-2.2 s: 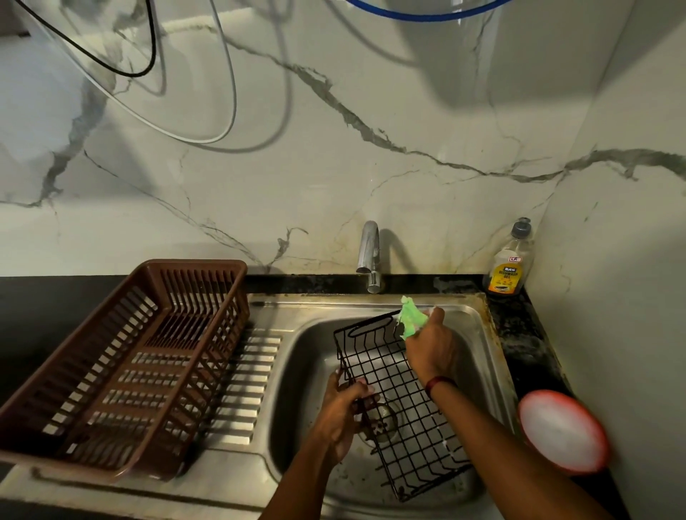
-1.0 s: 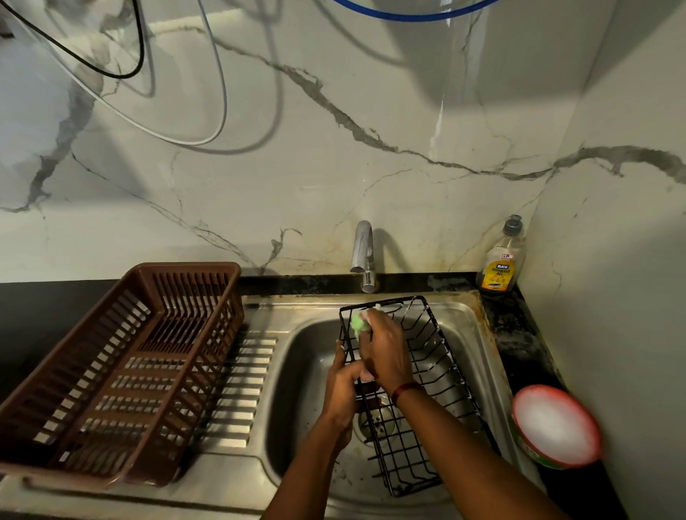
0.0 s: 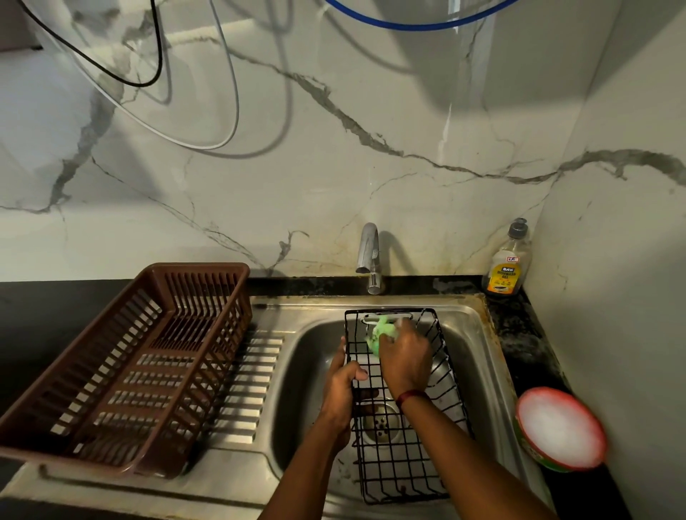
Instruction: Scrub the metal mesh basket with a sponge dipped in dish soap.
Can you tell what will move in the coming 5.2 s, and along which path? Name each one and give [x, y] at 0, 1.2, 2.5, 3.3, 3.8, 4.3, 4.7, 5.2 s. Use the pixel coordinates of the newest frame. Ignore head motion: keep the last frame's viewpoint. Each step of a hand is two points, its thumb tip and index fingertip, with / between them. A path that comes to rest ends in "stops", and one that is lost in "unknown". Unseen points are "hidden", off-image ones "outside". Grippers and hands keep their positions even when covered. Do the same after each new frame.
black wire mesh basket: [404, 402] [405, 410] [415, 404] [393, 365] [387, 353] [390, 355] stops
green sponge: [382, 335] [358, 341] [398, 340] [415, 339] [403, 331] [441, 306] [412, 305] [428, 311]
left hand: [371, 375]/[355, 340] [365, 384]/[374, 363] [330, 357]/[352, 361] [343, 372]/[330, 352] [330, 371]/[332, 343] [338, 373]/[338, 345] stops
right hand: [387, 332]/[393, 326] [364, 354]/[357, 336] [400, 339]/[409, 333] [416, 334]/[422, 339] [406, 325]/[409, 323] [434, 316]/[447, 314] [410, 317]/[412, 308] [430, 315]/[443, 314]

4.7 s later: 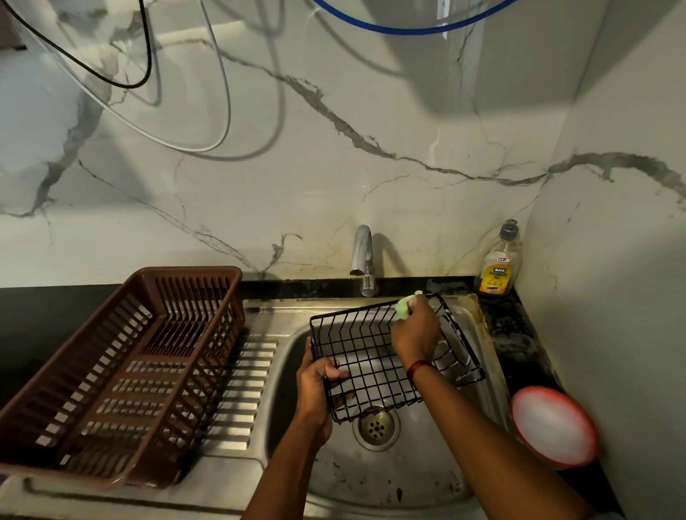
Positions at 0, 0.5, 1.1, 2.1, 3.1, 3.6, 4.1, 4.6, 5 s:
black wire mesh basket: [390, 356] [388, 356] [397, 353] [405, 362] [404, 366] [403, 359] [401, 360] [400, 359] [393, 362]
green sponge: [406, 307] [422, 312] [357, 318] [348, 330] [327, 361] [332, 360] [332, 340] [326, 368] [334, 419]
left hand: [337, 374]/[334, 348] [338, 373]/[332, 344] [344, 373]/[342, 349] [349, 349]/[342, 336] [337, 341]/[345, 346] [335, 333]/[346, 343] [316, 341]/[340, 344] [317, 335]/[343, 353] [327, 353]/[344, 361]
right hand: [405, 319]/[406, 310] [424, 316]/[437, 315] [349, 328]/[347, 322] [344, 336]/[343, 336] [336, 370]/[324, 366] [334, 370]/[323, 365] [334, 355]/[327, 346] [335, 376]/[319, 365] [342, 416]/[334, 426]

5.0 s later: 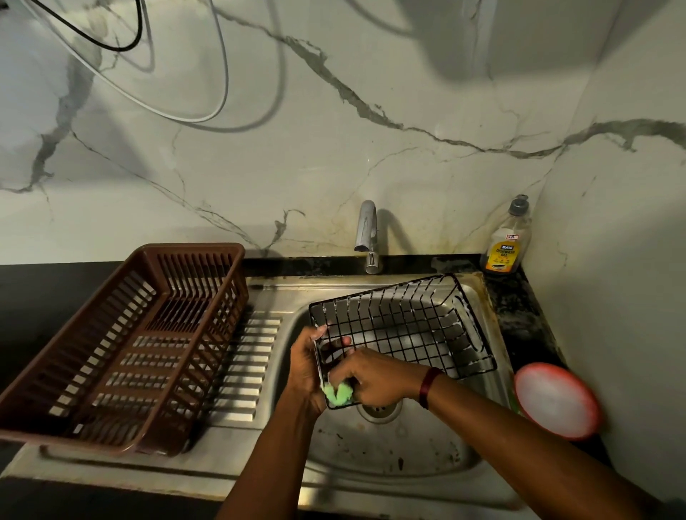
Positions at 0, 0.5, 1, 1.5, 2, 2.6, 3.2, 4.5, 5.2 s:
green sponge: [339, 392] [335, 391] [348, 397] [364, 396] [399, 332] [432, 300] [414, 311] [362, 311] [388, 326]
left hand: [332, 329]/[348, 337] [329, 331]/[341, 332] [334, 345]/[347, 343] [334, 353]/[341, 335] [336, 359]/[333, 311] [349, 350]/[337, 311] [353, 359]/[346, 322] [357, 360]/[344, 318] [345, 368]/[332, 328]
right hand: [346, 390]/[339, 399] [351, 382]/[335, 391] [366, 382]/[350, 396] [371, 388]/[361, 395] [414, 332]/[397, 322] [433, 314]/[435, 309] [419, 323]/[418, 320] [363, 327]/[358, 320] [396, 336]/[388, 332]

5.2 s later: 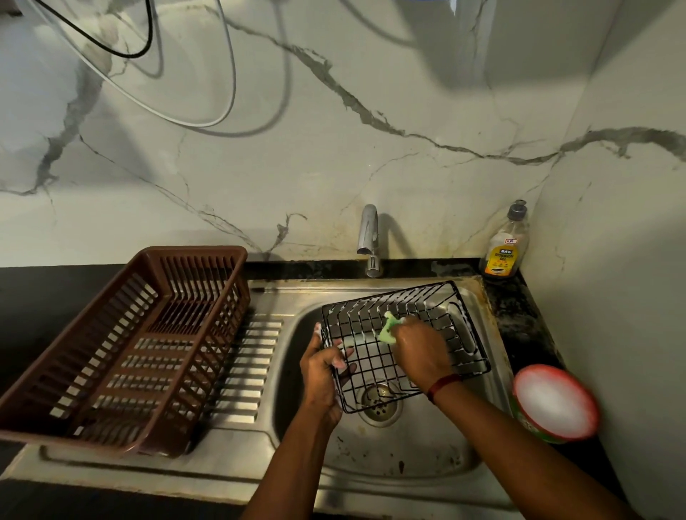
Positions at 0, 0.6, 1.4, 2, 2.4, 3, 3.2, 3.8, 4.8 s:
black wire mesh basket: [401, 345] [400, 351] [396, 342] [392, 349] [375, 347] [387, 376] [397, 371] [396, 355] [379, 333]
green sponge: [389, 328] [349, 380] [349, 384] [378, 386] [370, 361] [368, 339] [379, 331] [389, 314] [452, 278]
left hand: [348, 368]/[335, 329] [347, 370]/[333, 329] [345, 363]/[333, 328] [338, 368]/[326, 332] [323, 370]/[324, 353] [313, 342]/[343, 360] [325, 358]/[349, 366] [346, 356]/[325, 328] [331, 345]/[319, 310]
right hand: [397, 338]/[390, 334] [366, 380]/[358, 383] [360, 384]/[352, 383] [392, 375]/[389, 385] [382, 361]/[375, 355] [381, 332]/[373, 337] [392, 325]/[383, 324] [404, 310]/[396, 307] [461, 289]/[457, 284]

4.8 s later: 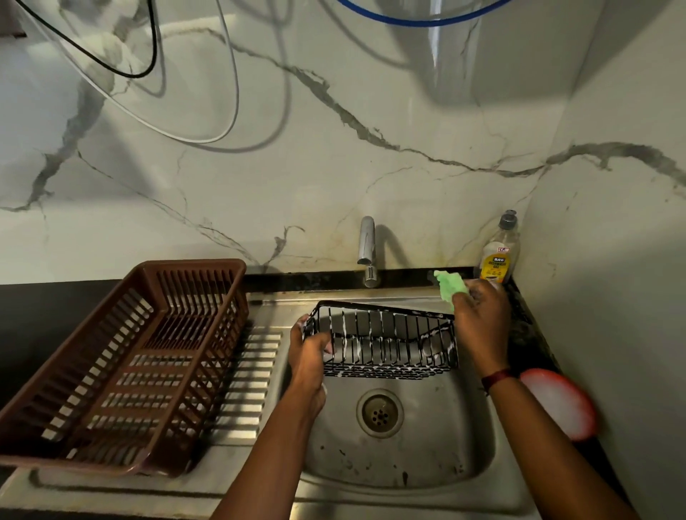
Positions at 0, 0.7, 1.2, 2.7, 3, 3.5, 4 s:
black wire mesh basket: [382, 341] [378, 356] [368, 351] [354, 351] [362, 355] [367, 353] [388, 365]
green sponge: [450, 285] [338, 320] [399, 333] [408, 344] [439, 328] [440, 314] [397, 320]
left hand: [335, 354]/[321, 321] [337, 356]/[313, 338] [336, 362]/[309, 337] [323, 365]/[292, 341] [315, 372]/[311, 365] [295, 358]/[324, 355] [379, 354]/[338, 348]
right hand: [459, 295]/[455, 291] [351, 342]/[335, 314] [426, 363]/[396, 331] [426, 367]/[413, 342] [442, 335]/[435, 330] [446, 311]/[432, 307] [406, 315]/[397, 308]

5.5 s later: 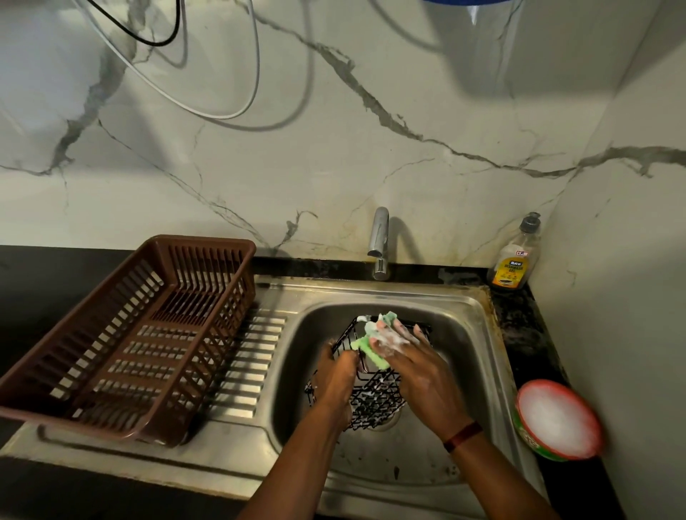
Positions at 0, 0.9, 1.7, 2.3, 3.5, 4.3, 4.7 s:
black wire mesh basket: [370, 375] [366, 361] [381, 365] [375, 358] [367, 353] stops
green sponge: [373, 344] [424, 339] [416, 337] [450, 332] [426, 346] [382, 356] [448, 344]
left hand: [364, 359]/[345, 336] [338, 359]/[352, 360] [365, 349]/[317, 343] [344, 356]/[311, 326] [337, 348]/[304, 319] [333, 342]/[295, 322] [325, 349]/[310, 329]
right hand: [416, 365]/[378, 333] [427, 329]/[423, 333] [422, 329]/[413, 323] [449, 330]/[445, 330] [441, 375]/[427, 345] [408, 393]/[389, 354] [455, 344]/[449, 343]

